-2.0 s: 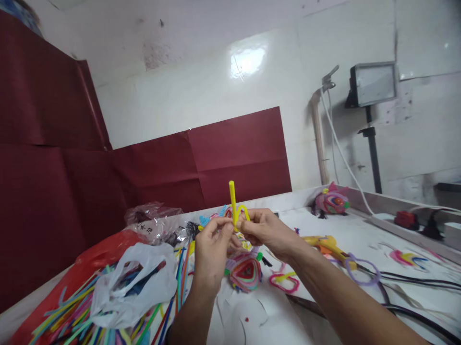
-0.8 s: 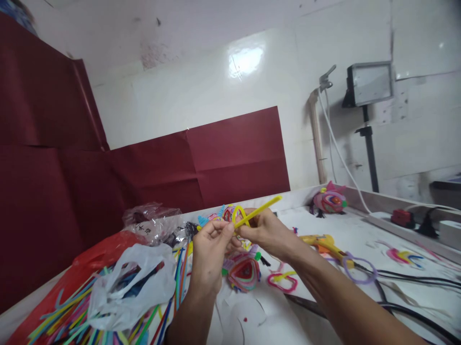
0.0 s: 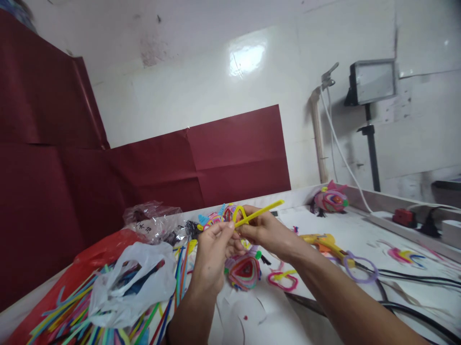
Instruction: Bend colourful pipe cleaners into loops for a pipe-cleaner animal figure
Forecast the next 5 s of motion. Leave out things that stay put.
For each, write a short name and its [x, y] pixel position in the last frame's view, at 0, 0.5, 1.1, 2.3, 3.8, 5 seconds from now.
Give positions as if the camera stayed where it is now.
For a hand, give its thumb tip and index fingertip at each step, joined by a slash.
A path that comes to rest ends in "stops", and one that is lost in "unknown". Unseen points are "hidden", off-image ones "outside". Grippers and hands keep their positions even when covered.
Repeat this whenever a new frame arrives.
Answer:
yellow pipe cleaner: [241, 220] [241, 221] [237, 218] [237, 224] [233, 224] [231, 224]
left hand: [238, 222]/[237, 234] [238, 224]/[237, 234] [234, 219]/[232, 231] [233, 221]/[232, 225] stops
right hand: [239, 233]/[238, 229] [239, 235]/[236, 230] [237, 232]/[234, 217] [237, 221]/[242, 224] [240, 219]/[244, 222] [236, 218]/[242, 222]

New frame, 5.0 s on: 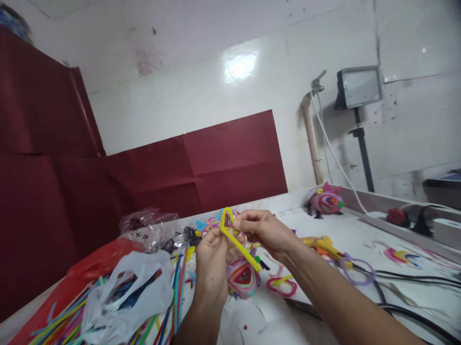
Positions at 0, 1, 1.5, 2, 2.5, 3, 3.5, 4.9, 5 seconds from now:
left hand: [236, 227]/[232, 231] [237, 229]/[231, 230] [236, 228]/[230, 229] [236, 228]/[229, 229] [236, 230]/[230, 229] [238, 232]/[231, 229] [244, 235]/[232, 228] [241, 231]/[231, 226] [240, 230]/[231, 227]
right hand: [232, 224]/[238, 228] [233, 222]/[237, 226] [234, 222]/[238, 225] [233, 223]/[237, 226] [237, 226]/[239, 228] stops

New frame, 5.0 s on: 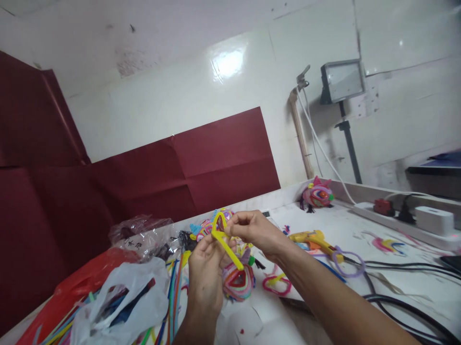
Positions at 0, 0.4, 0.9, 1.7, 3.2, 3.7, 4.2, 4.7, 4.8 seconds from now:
yellow pipe cleaner: [219, 234] [219, 234] [217, 234] [219, 238] [225, 236] [228, 233] stops
right hand: [228, 232]/[229, 233] [228, 232]/[229, 233] [229, 234]/[232, 236] [228, 240]/[231, 240] [235, 238]/[242, 242] [238, 237]/[247, 240] [235, 239]/[243, 243] stops

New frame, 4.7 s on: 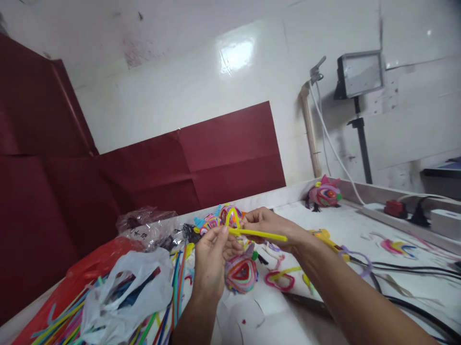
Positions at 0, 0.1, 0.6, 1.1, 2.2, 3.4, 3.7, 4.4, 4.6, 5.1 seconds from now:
yellow pipe cleaner: [235, 229] [235, 229] [234, 228] [231, 228] [227, 226] [225, 226] stops
right hand: [238, 231]/[250, 236] [237, 232]/[250, 236] [235, 230]/[250, 237] [235, 233]/[243, 238] [230, 230]/[234, 233] [230, 230]/[231, 232] [232, 231]/[232, 231] [226, 230]/[232, 232] stops

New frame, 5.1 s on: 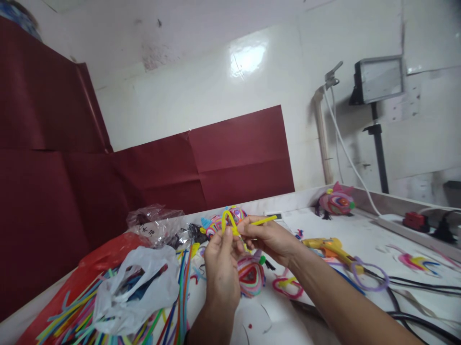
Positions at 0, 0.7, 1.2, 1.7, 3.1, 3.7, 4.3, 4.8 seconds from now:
yellow pipe cleaner: [233, 225] [234, 226] [242, 227] [238, 225] [225, 221] stops
left hand: [234, 227]/[237, 239] [237, 225]/[239, 237] [243, 228]/[248, 238] [240, 227]/[244, 236] [230, 225]/[232, 234] stops
right hand: [237, 230]/[242, 234] [238, 229]/[242, 235] [247, 236]/[249, 239] [241, 234]/[246, 240] [235, 230]/[235, 245] [237, 228]/[236, 241] [237, 228]/[234, 237] [234, 228]/[233, 236]

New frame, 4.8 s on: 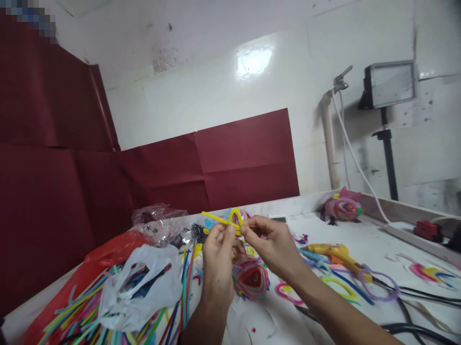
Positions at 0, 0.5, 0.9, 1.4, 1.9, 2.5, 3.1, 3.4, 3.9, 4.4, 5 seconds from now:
yellow pipe cleaner: [232, 223] [233, 223] [234, 222] [233, 223] [235, 223] [234, 223] [235, 224] [235, 223] [238, 231] [233, 237] [229, 237]
left hand: [237, 225]/[236, 234] [234, 225]/[234, 233] [234, 225]/[234, 233] [233, 226]/[236, 234] [235, 226]/[238, 234] [234, 225]/[235, 235] [236, 227]/[237, 235] [237, 226]/[237, 234] [224, 223]/[220, 216] [236, 238]/[234, 226] [231, 234]/[232, 233]
right hand: [242, 229]/[241, 237] [239, 226]/[245, 237] [241, 226]/[244, 236] [242, 232]/[244, 236] [248, 233]/[248, 236] [245, 238]/[241, 220] [247, 234]/[243, 227] [244, 232]/[244, 224] [246, 234]/[247, 228] [243, 241]/[243, 236] [238, 244]/[242, 239]

